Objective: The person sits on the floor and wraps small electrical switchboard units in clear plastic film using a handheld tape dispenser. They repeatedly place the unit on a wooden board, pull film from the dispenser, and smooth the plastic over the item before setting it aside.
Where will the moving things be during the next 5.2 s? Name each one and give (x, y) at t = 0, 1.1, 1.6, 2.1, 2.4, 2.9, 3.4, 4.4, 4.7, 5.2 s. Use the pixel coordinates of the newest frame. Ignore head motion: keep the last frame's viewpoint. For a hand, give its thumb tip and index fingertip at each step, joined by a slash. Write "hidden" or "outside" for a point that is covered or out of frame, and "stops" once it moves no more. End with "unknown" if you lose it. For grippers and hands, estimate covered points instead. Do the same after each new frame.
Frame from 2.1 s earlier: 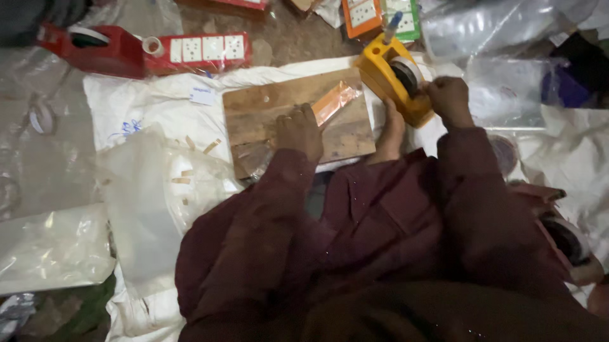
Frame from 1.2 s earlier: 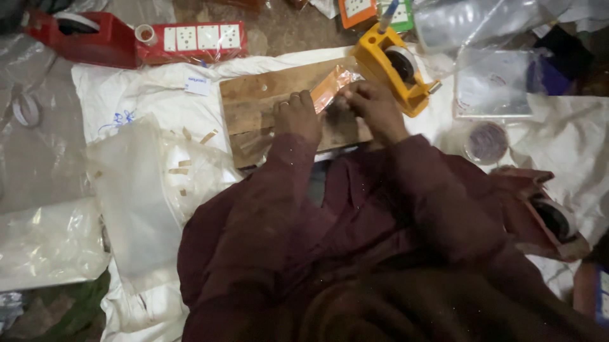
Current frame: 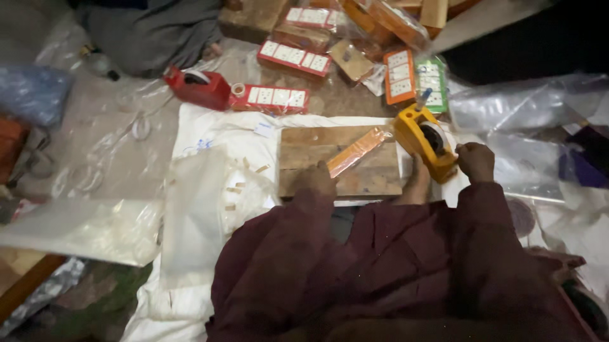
plastic-wrapped orange switchboard with red and white face: (354, 154) (355, 155) (352, 157) (356, 160) (358, 161) (366, 163) (359, 170) (364, 156) (364, 163) (356, 160)
left hand: (337, 181)/(321, 171) (339, 186)/(330, 160) (342, 191)/(331, 166) (333, 183)/(333, 175) (341, 166)/(340, 160) (361, 177)/(349, 154) (346, 182)/(343, 160) (345, 174)/(352, 156) (357, 161)/(360, 154) (360, 176)/(347, 138)
right hand: (454, 145)/(458, 151) (345, 179)/(351, 186) (352, 183)/(359, 178) (369, 181)/(354, 157) (362, 172)/(370, 152) (368, 183)/(378, 151) (372, 184)/(374, 168) (382, 165)/(384, 153) (382, 168)/(384, 157) (369, 182)/(355, 162)

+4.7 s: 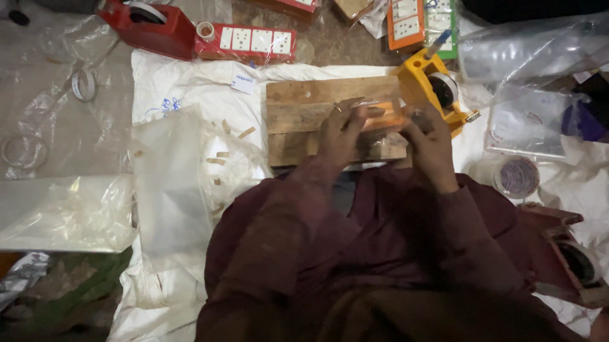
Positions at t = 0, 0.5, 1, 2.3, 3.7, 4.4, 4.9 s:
left hand: (376, 116)/(379, 107) (379, 134)/(367, 87) (372, 145)/(371, 129) (379, 139)/(378, 115) (384, 140)/(384, 131) (378, 141)/(376, 135) (384, 149)/(359, 104)
right hand: (403, 123)/(405, 109) (389, 141)/(376, 118) (382, 147)/(371, 134) (390, 132)/(390, 124) (433, 132)/(428, 131) (383, 136)/(390, 143) (474, 99)/(474, 106)

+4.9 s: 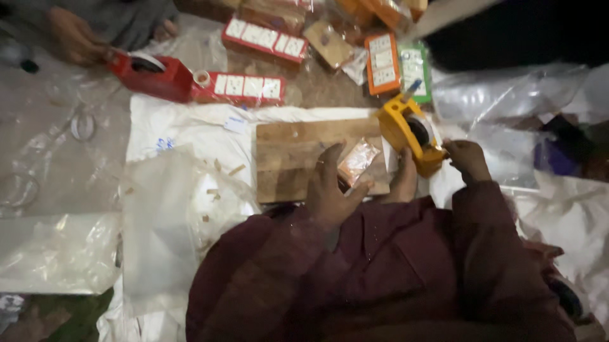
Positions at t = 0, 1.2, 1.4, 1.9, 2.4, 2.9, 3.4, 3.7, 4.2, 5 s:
plastic-wrapped orange switchboard with red and white face: (357, 162) (361, 163) (359, 158) (359, 157) (350, 137) (359, 161) (350, 159) (352, 160) (354, 161) (356, 163)
left hand: (365, 184)/(341, 144) (362, 175)/(351, 147) (361, 175)/(360, 153) (336, 156)/(329, 153) (366, 184)/(319, 128) (368, 188)/(342, 138) (367, 184)/(318, 128) (364, 185)/(320, 128) (365, 189)/(322, 128) (361, 174)/(348, 132)
right hand: (446, 139)/(447, 145) (364, 159)/(375, 176) (369, 164)/(372, 176) (375, 162)/(377, 157) (371, 182)/(399, 132) (377, 184)/(374, 164) (388, 183)/(388, 172) (403, 177)/(400, 172) (375, 178)/(374, 171) (438, 140)/(440, 144)

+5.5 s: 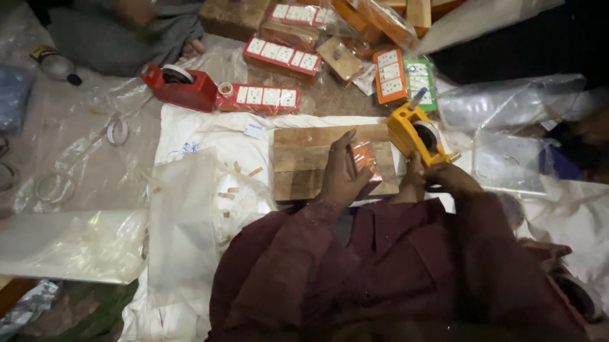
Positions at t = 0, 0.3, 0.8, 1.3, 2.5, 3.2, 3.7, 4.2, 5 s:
plastic-wrapped orange switchboard with red and white face: (364, 161) (365, 162) (371, 162) (356, 158) (373, 160) (359, 160) (359, 156) (345, 153) (361, 163)
left hand: (368, 169)/(353, 130) (368, 168)/(353, 132) (380, 177)/(358, 136) (359, 161)/(338, 128) (383, 174)/(380, 153) (395, 191)/(401, 186) (392, 194)/(397, 191) (379, 178)/(386, 163) (352, 186)/(355, 148)
right hand: (428, 168)/(425, 171) (380, 194)/(374, 186) (374, 174)/(389, 145) (356, 188)/(378, 150) (455, 144)/(458, 149) (412, 170)/(411, 171) (397, 170)/(404, 183) (378, 185)/(390, 162) (459, 144)/(462, 146)

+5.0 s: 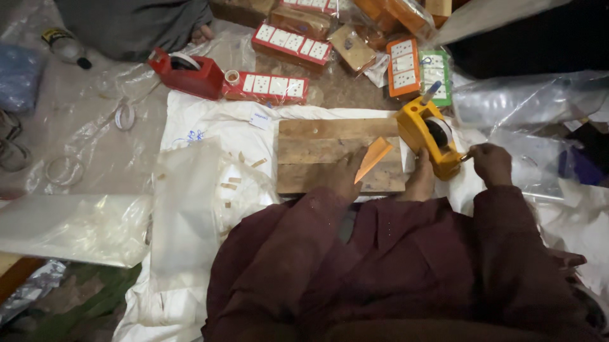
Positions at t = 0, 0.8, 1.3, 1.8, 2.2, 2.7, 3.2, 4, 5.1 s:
plastic-wrapped orange switchboard with red and white face: (369, 161) (373, 157) (370, 158) (363, 153) (365, 153) (368, 152) (368, 154) (369, 150) (354, 147)
left hand: (359, 183)/(364, 145) (360, 191)/(343, 151) (359, 188)/(345, 171) (358, 186)/(347, 165) (361, 181)/(346, 156) (360, 177)/(350, 152) (361, 176)/(353, 149) (366, 182)/(356, 149) (368, 159)/(352, 139)
right hand: (474, 146)/(476, 147) (451, 167)/(449, 168) (355, 172)/(363, 186) (362, 181)/(371, 185) (378, 176)/(371, 171) (372, 182)/(363, 169) (368, 183)/(362, 170) (382, 171)/(386, 161) (373, 174)/(368, 154)

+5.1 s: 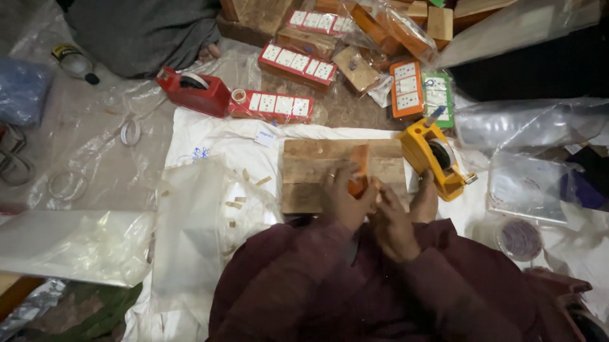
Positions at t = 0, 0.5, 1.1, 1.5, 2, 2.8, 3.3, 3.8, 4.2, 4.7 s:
plastic-wrapped orange switchboard with red and white face: (358, 173) (347, 173) (370, 191) (367, 200) (367, 187) (372, 191) (365, 205) (371, 193) (375, 190) (371, 188)
left hand: (372, 185)/(356, 166) (356, 186)/(338, 156) (372, 203)/(367, 162) (371, 213)/(364, 176) (375, 203)/(365, 161) (380, 208)/(374, 167) (359, 225)/(363, 180) (362, 212)/(369, 171) (374, 210)/(378, 167) (375, 208)/(371, 161)
right hand: (377, 199)/(372, 179) (368, 208)/(358, 193) (381, 204)/(380, 181) (378, 214)/(376, 194) (386, 199)/(379, 180) (384, 201)/(381, 181) (409, 205)/(393, 195) (408, 188)/(407, 178) (388, 192)/(385, 186) (388, 191)/(385, 185)

